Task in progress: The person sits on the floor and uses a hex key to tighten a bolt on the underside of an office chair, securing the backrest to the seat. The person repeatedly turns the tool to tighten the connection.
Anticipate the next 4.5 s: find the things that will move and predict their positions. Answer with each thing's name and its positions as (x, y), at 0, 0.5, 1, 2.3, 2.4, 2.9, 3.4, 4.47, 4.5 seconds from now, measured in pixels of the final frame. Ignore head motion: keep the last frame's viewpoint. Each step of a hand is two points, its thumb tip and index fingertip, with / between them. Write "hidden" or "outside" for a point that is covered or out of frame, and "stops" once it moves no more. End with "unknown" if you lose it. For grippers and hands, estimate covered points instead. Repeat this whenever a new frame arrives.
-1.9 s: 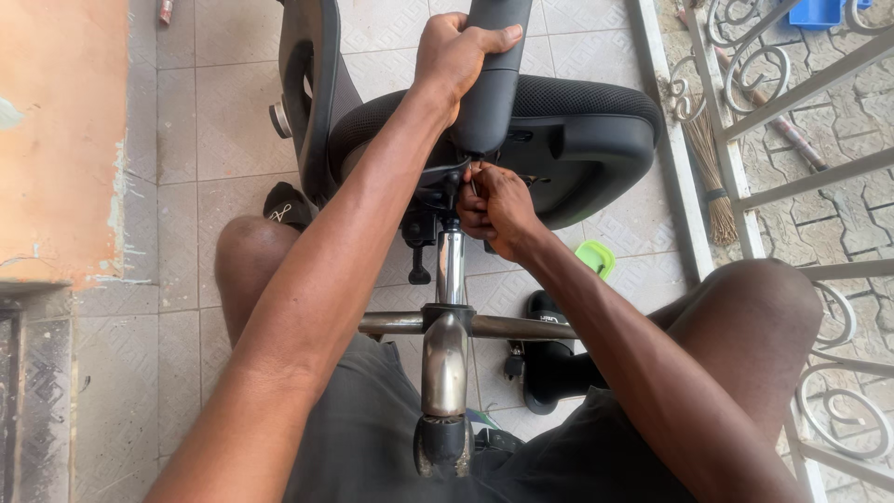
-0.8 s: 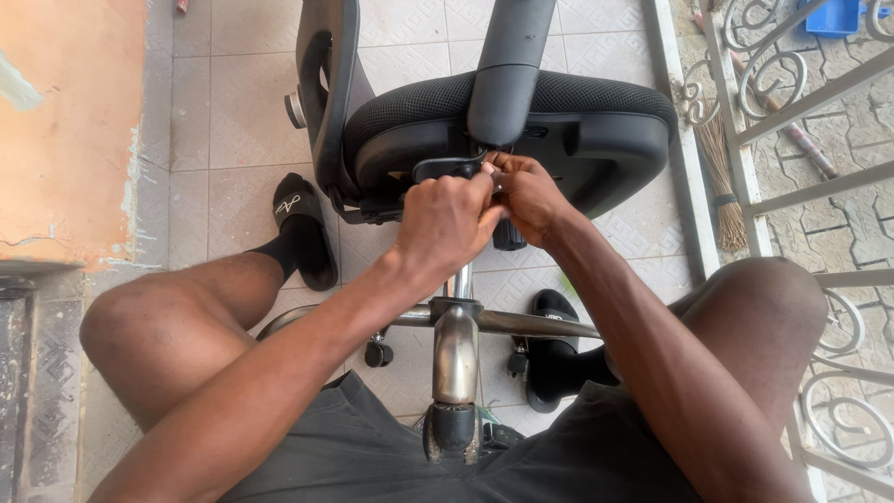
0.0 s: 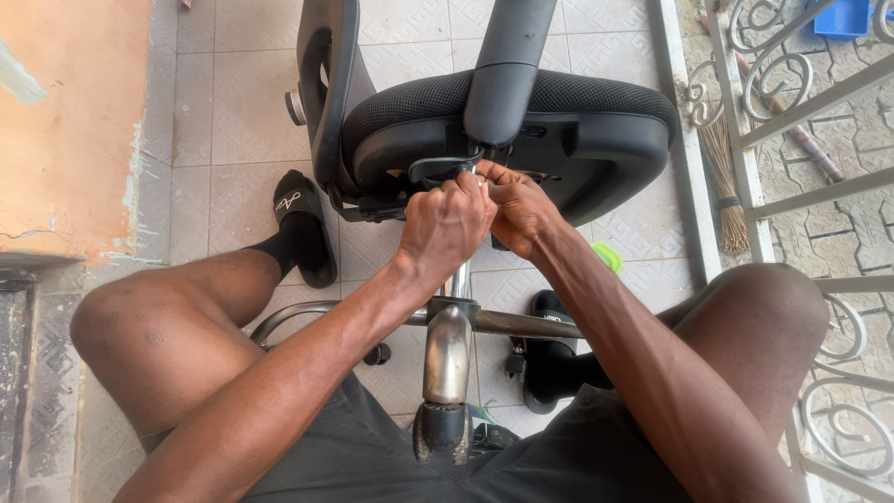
left hand: (487, 187)/(465, 205) (466, 183)/(474, 217) (461, 196)/(470, 209) (475, 48)/(433, 19) (530, 33)/(498, 28) (522, 10)/(521, 20) (530, 8)/(528, 20) (539, 41)/(509, 25) (537, 33)/(514, 27)
right hand: (474, 184)/(469, 172) (471, 177)/(472, 172) (475, 185)/(475, 179) (476, 197)/(470, 207) (470, 197)/(467, 210) (466, 190)/(464, 206) (468, 191)/(460, 204) (464, 187)/(480, 204) (464, 188)/(479, 204)

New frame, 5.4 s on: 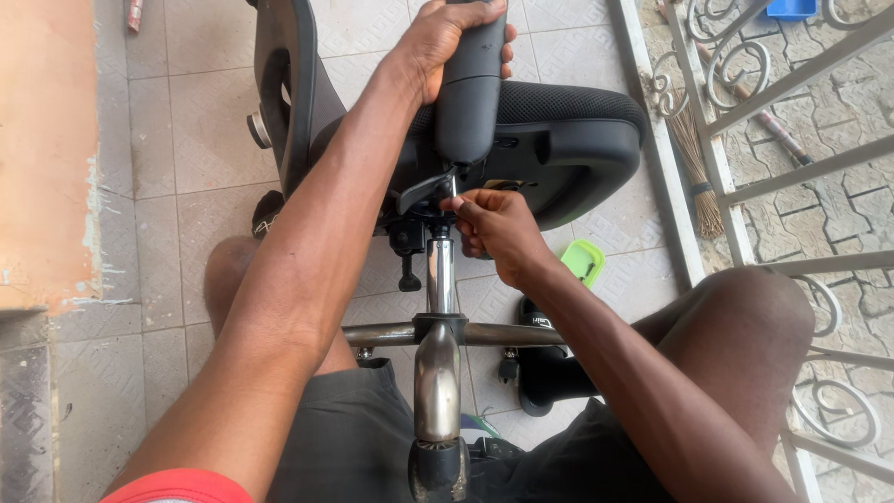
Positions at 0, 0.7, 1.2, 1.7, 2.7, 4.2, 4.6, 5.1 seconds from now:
silver L-shaped hex key: (454, 187) (477, 189) (493, 191) (463, 189) (457, 199) (458, 194) (458, 191) (458, 184)
right hand: (453, 197)/(442, 206) (447, 213)/(464, 245) (472, 213)/(468, 228) (468, 200)/(458, 229) (455, 188)/(452, 204) (465, 201)/(459, 221) (461, 202)/(462, 220) (449, 195)/(453, 220)

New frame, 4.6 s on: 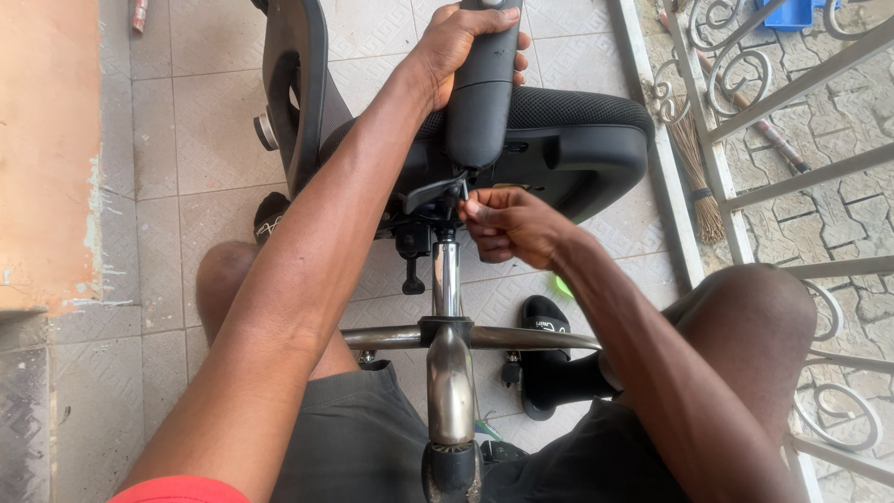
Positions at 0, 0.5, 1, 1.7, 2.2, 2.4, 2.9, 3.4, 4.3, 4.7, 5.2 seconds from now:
right hand: (468, 203)/(470, 221) (457, 196)/(460, 220) (454, 200)/(466, 222) (467, 204)/(451, 210) (474, 201)/(456, 206) (493, 203)/(478, 206) (474, 203)/(464, 220) (471, 207)/(452, 227) (485, 227)/(500, 230) (465, 201)/(465, 227) (466, 204)/(474, 218)

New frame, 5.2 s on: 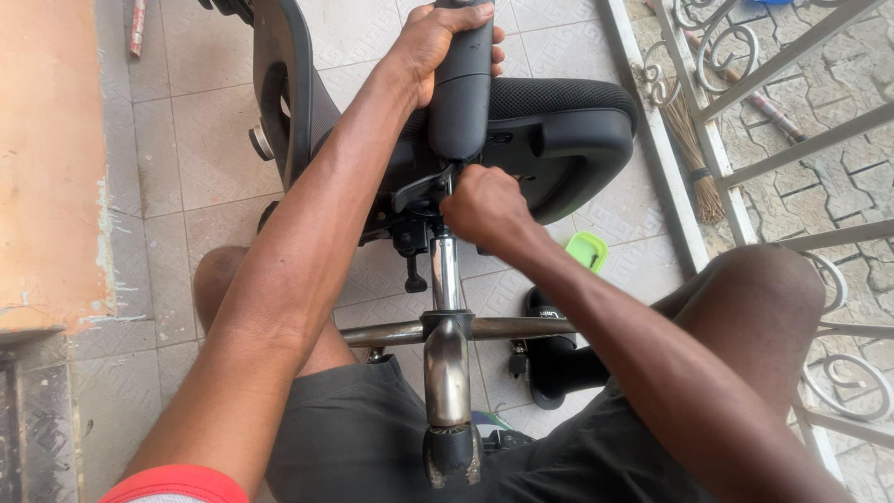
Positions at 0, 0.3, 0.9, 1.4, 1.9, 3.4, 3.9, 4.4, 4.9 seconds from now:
left hand: (489, 15)/(489, 26) (479, 2)/outside (449, 27)/(417, 3) outside/(487, 24) (486, 5)/(496, 21) stops
right hand: (455, 199)/(464, 212) (441, 203)/(450, 216) (433, 194)/(442, 218) (461, 192)/(452, 202) (434, 207)/(438, 212) (462, 191)/(450, 214) (451, 196)/(447, 221) (439, 218)/(449, 231) (467, 191)/(452, 197)

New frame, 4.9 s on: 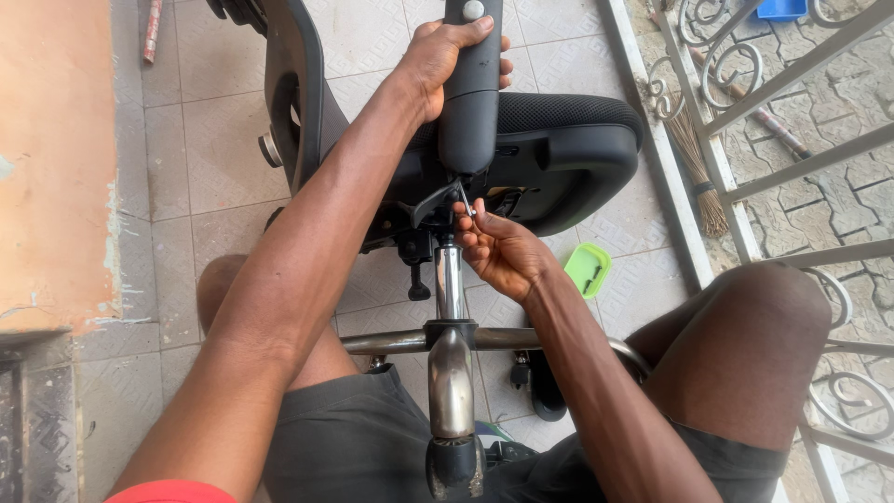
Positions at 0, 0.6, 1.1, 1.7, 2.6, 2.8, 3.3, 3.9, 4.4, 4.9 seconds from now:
silver L-shaped hex key: (465, 200) (462, 196) (463, 199) (463, 199) (462, 196) (462, 194) (468, 218) (520, 206) (487, 193) (472, 194)
left hand: (491, 23)/(501, 38) (491, 23)/(500, 36) (495, 24)/(500, 34) (493, 26)/(494, 23) (497, 44)/(498, 41) (497, 44)/(497, 43) (497, 45)/(497, 40) (505, 57)/(502, 56) stops
right hand: (473, 202)/(458, 208) (445, 208)/(451, 216) (455, 223)/(469, 222) (451, 209)/(456, 217) (466, 204)/(451, 212) (462, 200)/(454, 217) (463, 236)/(481, 249) (494, 213)/(499, 218) (492, 199)/(473, 200) (487, 200)/(466, 192)

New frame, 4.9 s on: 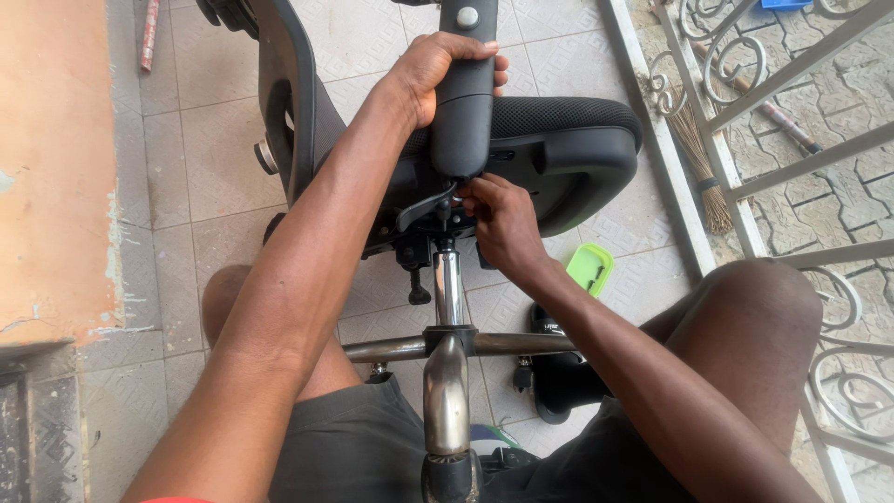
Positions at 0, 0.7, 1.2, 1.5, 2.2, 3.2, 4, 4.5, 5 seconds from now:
silver L-shaped hex key: (465, 197) hidden hidden hidden (490, 186) (471, 188) (483, 213) (493, 222) (471, 203)
left hand: (493, 52)/(496, 53) (490, 57)/(444, 50) (427, 178)/(406, 180) (457, 208)/(432, 195) (462, 197)/(453, 187) (462, 198)/(466, 193) (468, 200)/(455, 177) (439, 207)/(434, 196) (426, 214)/(438, 199)
right hand: (480, 202)/(459, 195) (473, 203)/(457, 200) (479, 197)/(464, 200) (488, 184)/(488, 175) (523, 165)/(509, 181) (496, 162)/(489, 177) (486, 219)/(493, 201) (495, 219)/(489, 189) (475, 208)/(475, 201)

